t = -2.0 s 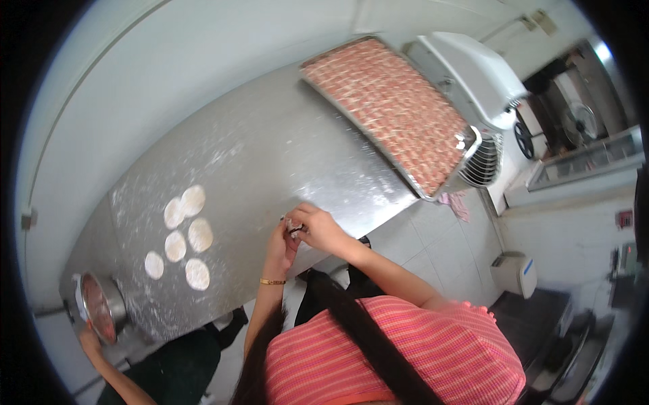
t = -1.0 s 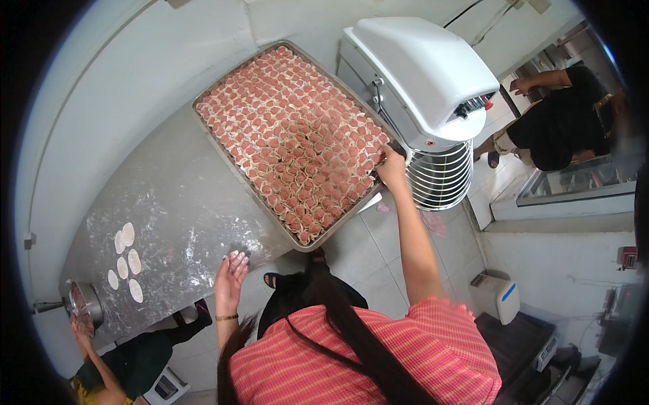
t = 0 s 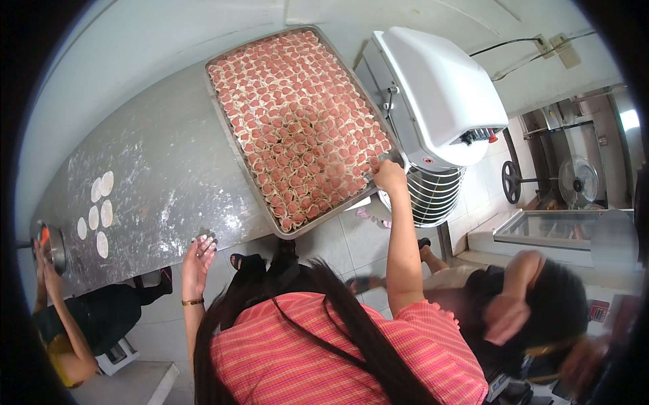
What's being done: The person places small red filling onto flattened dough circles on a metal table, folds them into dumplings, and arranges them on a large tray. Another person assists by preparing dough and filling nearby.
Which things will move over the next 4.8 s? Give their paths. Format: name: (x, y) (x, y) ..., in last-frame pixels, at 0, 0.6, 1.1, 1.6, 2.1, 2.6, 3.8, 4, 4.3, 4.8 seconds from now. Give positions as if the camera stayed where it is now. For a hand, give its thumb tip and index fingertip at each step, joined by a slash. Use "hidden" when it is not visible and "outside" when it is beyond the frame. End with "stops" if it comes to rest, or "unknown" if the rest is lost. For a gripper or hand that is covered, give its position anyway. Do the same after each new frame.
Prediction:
dough circle with red filling: (96, 189) (96, 189) (96, 189) (99, 178) (176, 203) (170, 204) (186, 220) (184, 219) (181, 220) (177, 223)
left hand: (193, 241)/(204, 237) (187, 237)/(194, 230) (97, 204)/(96, 207) (93, 186)/(95, 180) (162, 207)/(167, 196) (165, 212)/(163, 207) (183, 228)/(178, 218) (185, 227)/(179, 219) (180, 227)/(173, 218) (174, 230)/(169, 223)
right hand: (373, 170)/(378, 172) (383, 153)/(381, 142) (264, 189)/(257, 177) (163, 204)/(161, 195) (182, 198)/(180, 194) (171, 209)/(171, 200) (192, 222)/(183, 213) (189, 222)/(180, 213) (186, 221)/(180, 214) (180, 226)/(174, 216)

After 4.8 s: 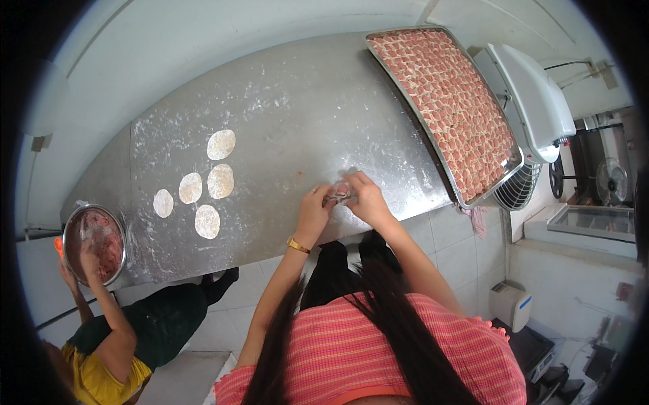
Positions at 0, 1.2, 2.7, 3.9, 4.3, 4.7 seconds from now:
dough circle with red filling: (341, 193) (497, 156) hidden hidden hidden hidden
left hand: (336, 201)/(332, 193) (352, 230)/(350, 221) (301, 238)/(294, 231) (222, 246)/(217, 243) stops
right hand: (350, 196)/(343, 185) (498, 159)/(500, 153) (480, 141)/(478, 131) (374, 167)/(372, 149) stops

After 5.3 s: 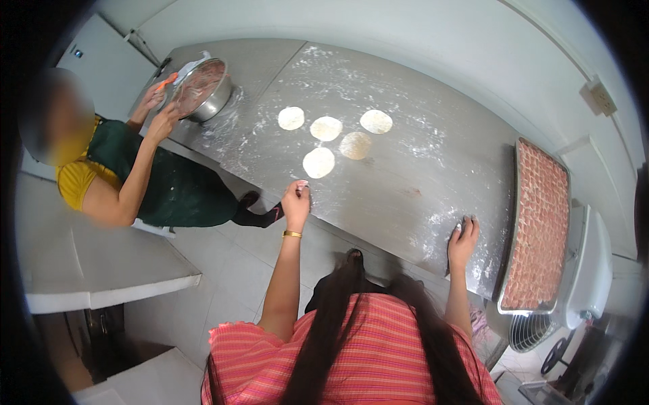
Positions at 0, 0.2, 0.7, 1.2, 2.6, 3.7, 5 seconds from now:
dough circle with red filling: (291, 118) (291, 118) (291, 118) (291, 118) (463, 250) (467, 258) (473, 261)
left hand: (304, 189)/(303, 185) (305, 188)/(302, 182) (305, 189)/(303, 184) (293, 159)/(289, 158) (452, 248)/(457, 239) (457, 258)/(461, 250) (464, 263)/(468, 254)
right hand: (460, 230)/(468, 217) (460, 230)/(468, 217) (460, 230)/(468, 217) (461, 229)/(468, 218) (473, 258)/(476, 252) (471, 266)/(478, 252) (472, 267)/(475, 258)

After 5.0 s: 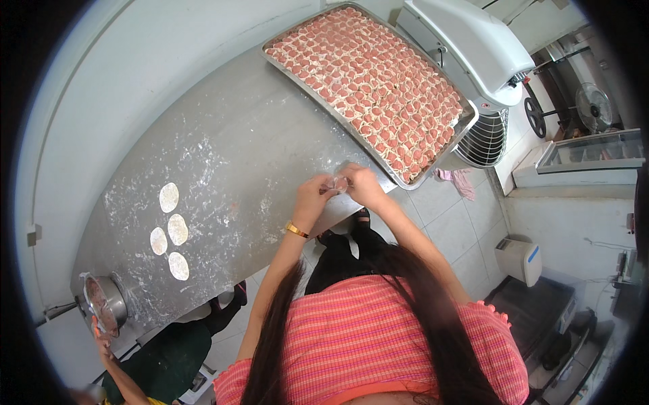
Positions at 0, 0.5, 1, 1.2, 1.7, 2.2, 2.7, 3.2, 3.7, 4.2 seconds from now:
dough circle with red filling: (338, 183) (337, 186) (374, 159) (461, 130) (480, 115) (466, 109) (462, 108) (460, 114) (459, 114) hidden
left hand: (336, 191)/(331, 181) (333, 193)/(328, 184) (318, 186)/(317, 178) (346, 154)/(350, 145) (452, 111)/(460, 108) (449, 112)/(453, 110) (450, 108)/(460, 97) (342, 139)/(347, 120) (301, 189)/(300, 170) (314, 198)/(311, 183)
right hand: (348, 184)/(340, 176) (345, 187)/(335, 176) (373, 167)/(373, 151) (449, 141)/(452, 126) (469, 124)/(474, 115) (460, 118)/(464, 111) (455, 117)/(460, 109) (456, 118)/(454, 114) (455, 105)/(447, 102) (452, 106)/(443, 103)

